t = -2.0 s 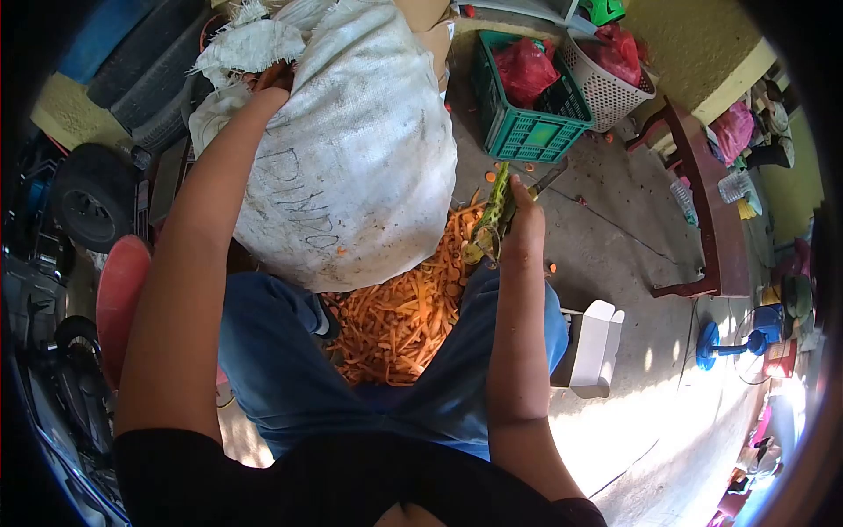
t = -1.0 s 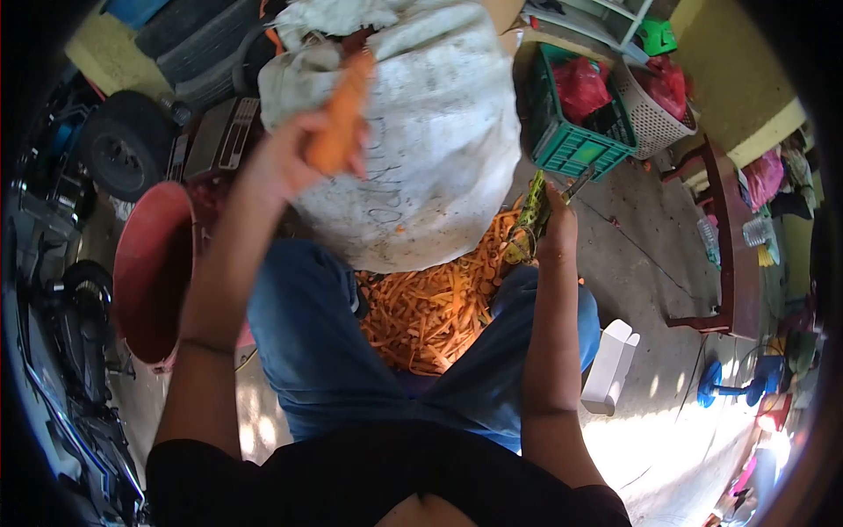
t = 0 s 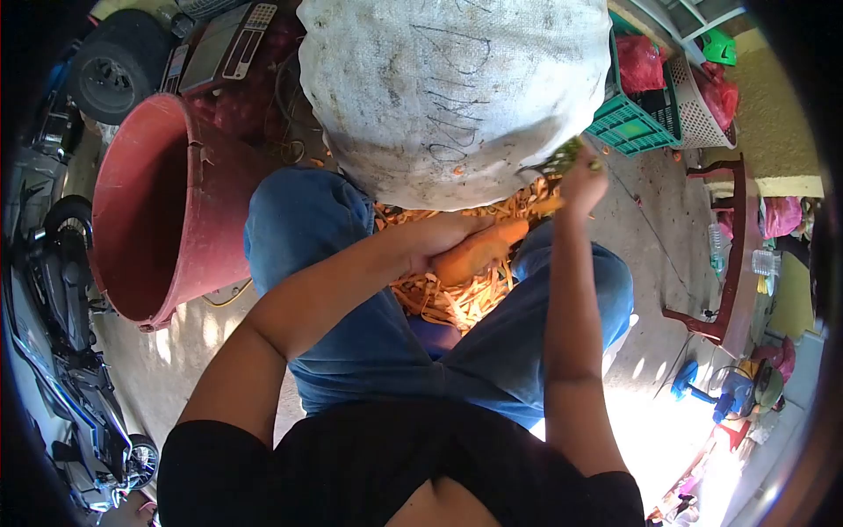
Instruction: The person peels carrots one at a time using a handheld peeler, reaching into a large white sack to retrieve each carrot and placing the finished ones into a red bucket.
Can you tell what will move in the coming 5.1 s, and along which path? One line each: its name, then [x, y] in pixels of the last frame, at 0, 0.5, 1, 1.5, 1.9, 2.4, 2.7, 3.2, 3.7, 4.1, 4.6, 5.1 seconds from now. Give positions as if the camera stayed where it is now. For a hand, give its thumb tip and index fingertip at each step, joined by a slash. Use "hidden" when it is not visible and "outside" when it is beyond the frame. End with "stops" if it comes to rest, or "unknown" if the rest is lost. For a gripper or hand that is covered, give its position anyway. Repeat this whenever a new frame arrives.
long tapered carrot: [477, 253] [475, 234] [475, 233] [477, 240] [476, 218] [474, 212] [484, 248] [483, 234] [485, 230] [478, 231] [480, 216] [480, 230]
green handheld peeler: [556, 162] [519, 177] [496, 191] [491, 197] [515, 190] [526, 184] [574, 166] [544, 169] [540, 168] [492, 193] [519, 186] [496, 193]
small green-handled knife: [593, 159] [568, 164] [546, 166] [538, 168] [573, 165] [584, 163] [612, 165] [595, 158] [591, 155] [538, 167] [575, 166] [547, 167]
left hand: [495, 211]/[506, 236] [480, 191]/[499, 214] [484, 184]/[501, 207] [492, 200]/[502, 217] [486, 181]/[502, 202] [478, 181]/[493, 200] [493, 207]/[507, 234] [487, 199]/[502, 221] [491, 195]/[507, 224] [472, 179]/[496, 203] [483, 182]/[502, 198] [483, 187]/[504, 204]
right hand: [584, 146]/[574, 156] [551, 149]/[549, 153] [531, 155]/[529, 159] [521, 163]/[519, 167] [546, 157]/[540, 164] [561, 151]/[553, 158] [594, 152]/[586, 157] [578, 150]/[570, 159] [573, 148]/[567, 154] [521, 161]/[519, 167] [554, 154]/[548, 159] [525, 159]/[521, 167]

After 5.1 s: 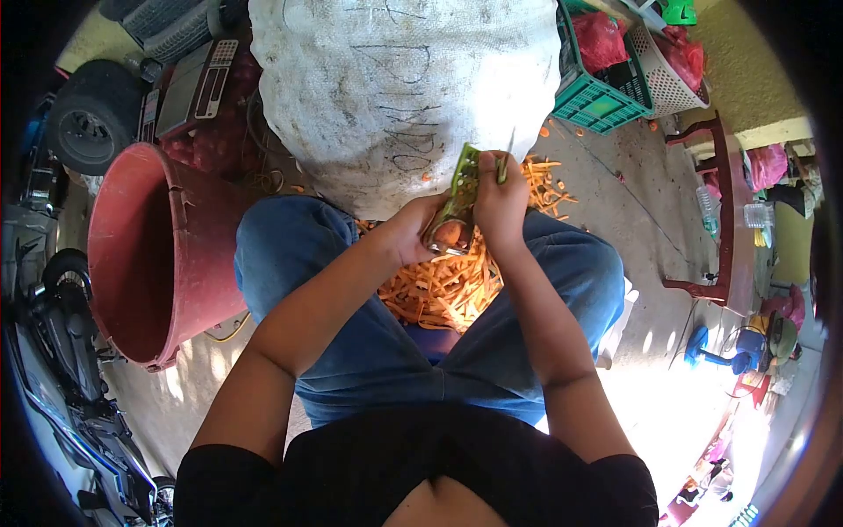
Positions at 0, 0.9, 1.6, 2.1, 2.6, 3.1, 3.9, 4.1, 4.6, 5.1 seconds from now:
long tapered carrot: [450, 232] [449, 220] [450, 234] [445, 231] [450, 218] [450, 232] [450, 202] [443, 193] [468, 240] [434, 181]
green handheld peeler: [460, 194] [527, 159] [459, 194] [462, 197] [551, 164] [459, 195] [517, 186] [489, 210] [484, 200] [463, 223]
small green-handled knife: [506, 159] [576, 150] [506, 160] [511, 164] [591, 155] [516, 155] [539, 152] [486, 169] [486, 168] [468, 156]
left hand: [447, 189]/[470, 203] [451, 192]/[472, 213] [444, 188]/[467, 200] [440, 189]/[462, 206] [449, 188]/[468, 210] [445, 187]/[470, 200] [460, 183]/[465, 193] [457, 178]/[457, 185] [474, 253]/[475, 234] [437, 185]/[435, 165]
right hand: [482, 155]/[482, 164] [557, 135]/[548, 143] [484, 155]/[482, 158] [491, 152]/[486, 157] [583, 139]/[570, 140] [475, 156]/[476, 161] [526, 145]/[528, 147] [481, 176]/[489, 171] [486, 175]/[495, 171] [447, 179]/[440, 183]

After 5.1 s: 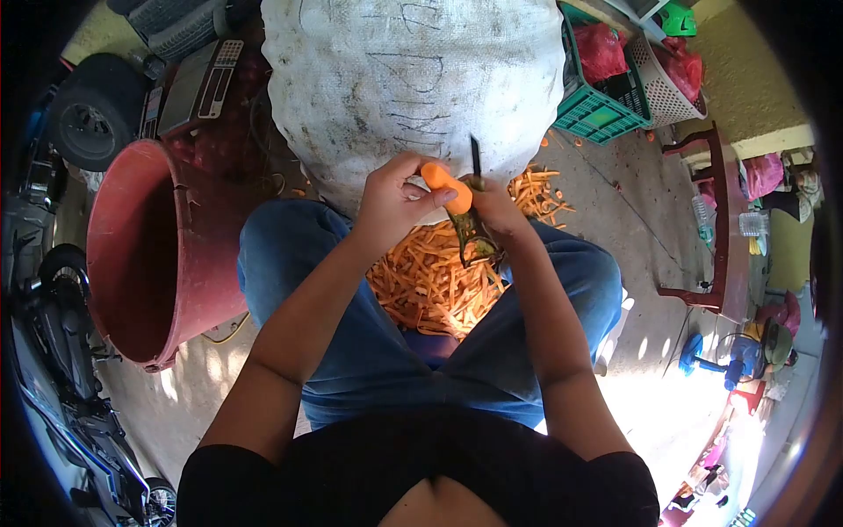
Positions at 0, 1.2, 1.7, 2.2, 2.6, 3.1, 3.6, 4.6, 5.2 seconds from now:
long tapered carrot: [445, 188] [446, 186] [444, 228] hidden hidden hidden hidden hidden hidden
short thick carrot: hidden hidden hidden hidden hidden hidden hidden [443, 196] [444, 229]
green handheld peeler: [469, 231] [471, 237] [472, 252] [461, 249] [472, 249] [476, 247] [474, 250] [524, 197] [500, 183]
small green-handled knife: [476, 165] [471, 185] [469, 198] [437, 216] [446, 216] [445, 214] [443, 215] [547, 163] [561, 154]
left hand: [449, 193]/[447, 173] [443, 207]/[436, 187] [443, 254]/[444, 224] [174, 187]/[155, 170] outside outside outside [423, 193]/[443, 166] [429, 178]/[470, 199]
right hand: [455, 187]/[447, 190] [469, 197]/[476, 192] [457, 202]/[463, 203] [458, 225]/[458, 217] [472, 224]/[471, 214] [471, 219]/[472, 213] [470, 222]/[470, 213] [537, 166]/[535, 168] [526, 149]/[514, 151]

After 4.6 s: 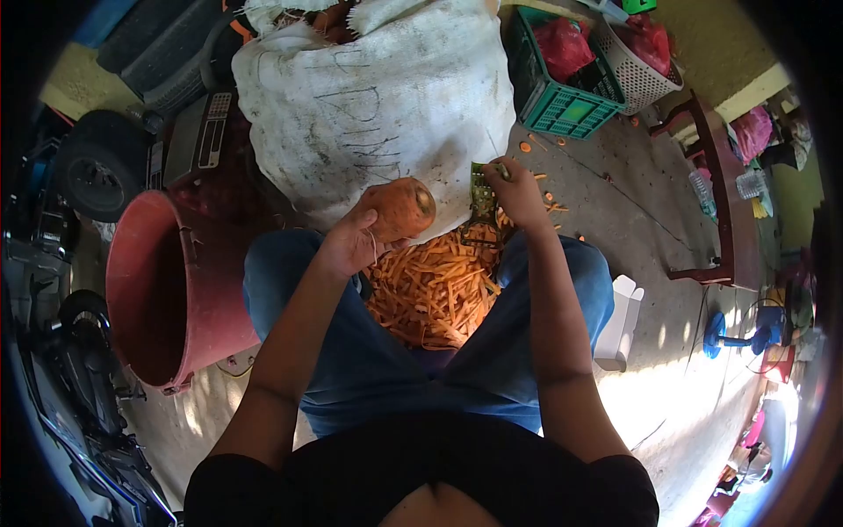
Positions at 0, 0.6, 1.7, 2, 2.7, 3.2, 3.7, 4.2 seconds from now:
short thick carrot: [396, 209] [406, 240] [412, 248] [410, 258] [412, 247] [404, 247] [409, 242] [420, 270]
green handheld peeler: [482, 199] [451, 189] [440, 191] [402, 220] [446, 188] [413, 216] [427, 197] [473, 176]
small green-handled knife: [498, 162] [504, 149] [490, 148] [430, 188] [491, 147] [453, 177] [475, 154] [510, 143]
left hand: [373, 209]/[396, 183] [385, 196]/[427, 209] [406, 213]/[430, 221] [402, 213]/[425, 217] [402, 205]/[425, 216] [402, 206]/[427, 212] [397, 203]/[421, 217] [410, 221]/[430, 239]
right hand: [487, 167]/[489, 169] [467, 153]/[461, 157] [456, 156]/[449, 166] [410, 184]/[417, 184] [462, 151]/[456, 162] [429, 176]/[432, 181] [443, 158]/[440, 167] [488, 146]/[489, 155]

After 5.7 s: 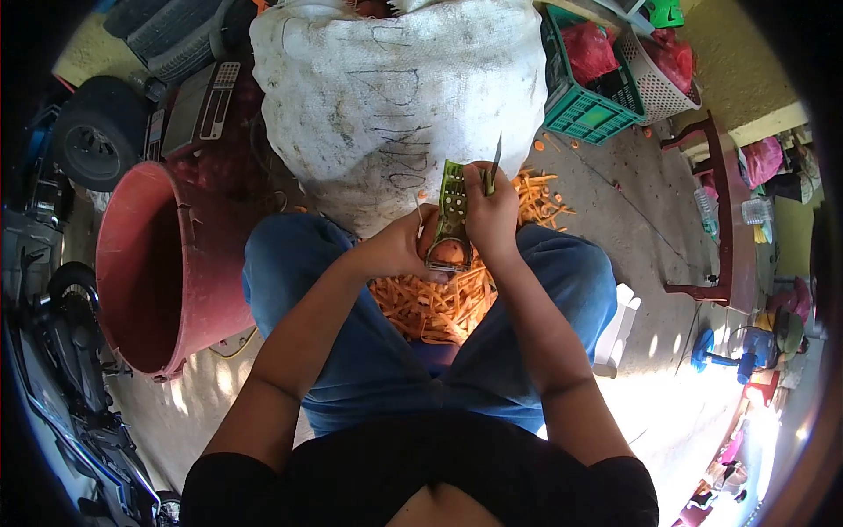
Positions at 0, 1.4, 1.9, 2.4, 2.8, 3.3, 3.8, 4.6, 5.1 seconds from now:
short thick carrot: [443, 242] [434, 217] [431, 209] [429, 219] [434, 220] [441, 220] [439, 221] [438, 236] [436, 232]
green handheld peeler: [452, 209] [470, 202] [472, 201] [482, 188] [479, 186] [472, 188] [477, 186] [457, 199] [471, 192]
small green-handled knife: [494, 166] [508, 165] [511, 168] [528, 165] [529, 164] [532, 160] [536, 153] [502, 154] [525, 152]
left hand: [443, 282]/[446, 215] [433, 255]/[436, 199] [414, 212]/[436, 177] [431, 262]/[434, 183] [438, 253]/[434, 187] [447, 252]/[447, 190] [447, 260]/[442, 191] [447, 281]/[445, 210] [447, 268]/[433, 209]
right hand: [470, 167]/[470, 170] [479, 169]/[469, 171] [481, 172]/[466, 173] [500, 157]/[486, 155] [496, 157]/[487, 155] [498, 154]/[490, 163] [501, 151]/[488, 158] [472, 157]/[468, 161] [490, 152]/[483, 159]

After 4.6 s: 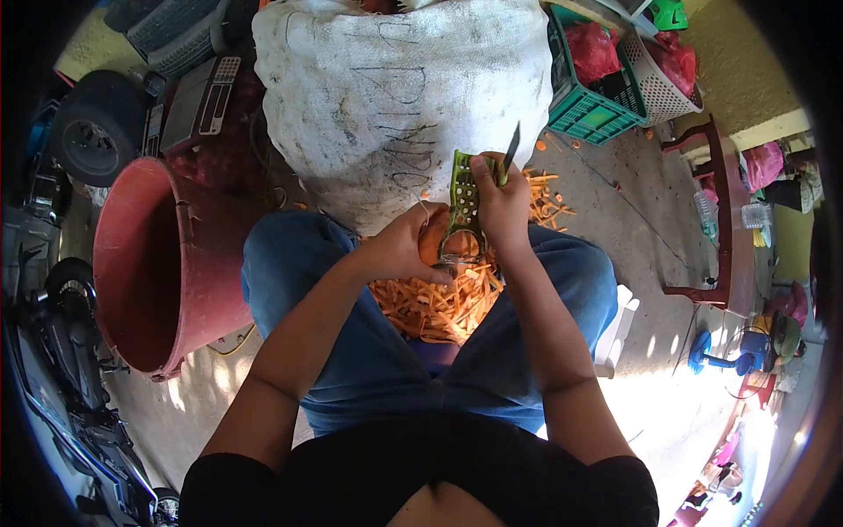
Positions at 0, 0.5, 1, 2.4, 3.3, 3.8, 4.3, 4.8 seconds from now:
short thick carrot: [443, 237] [440, 233] [452, 280] [439, 219] [438, 230] [439, 248] [441, 231] [445, 271]
green handheld peeler: [462, 200] [476, 193] [496, 178] [471, 197] [455, 200] [490, 182] [458, 204] [480, 185]
small green-handled knife: [508, 155] [531, 154] [534, 154] [508, 176] [493, 155] [534, 159] [515, 167] [520, 156]
left hand: [451, 283]/[450, 210] [450, 270]/[437, 209] [440, 322]/[462, 247] [440, 258]/[438, 187] [441, 272]/[441, 199] [427, 298]/[448, 211] [447, 273]/[444, 200] [430, 316]/[454, 234]
right hand: [478, 157]/[474, 161] [496, 153]/[489, 159] [514, 147]/[515, 154] [483, 174]/[462, 174] [467, 163]/[463, 173] [510, 153]/[499, 160] [483, 163]/[475, 168] [498, 156]/[494, 164]

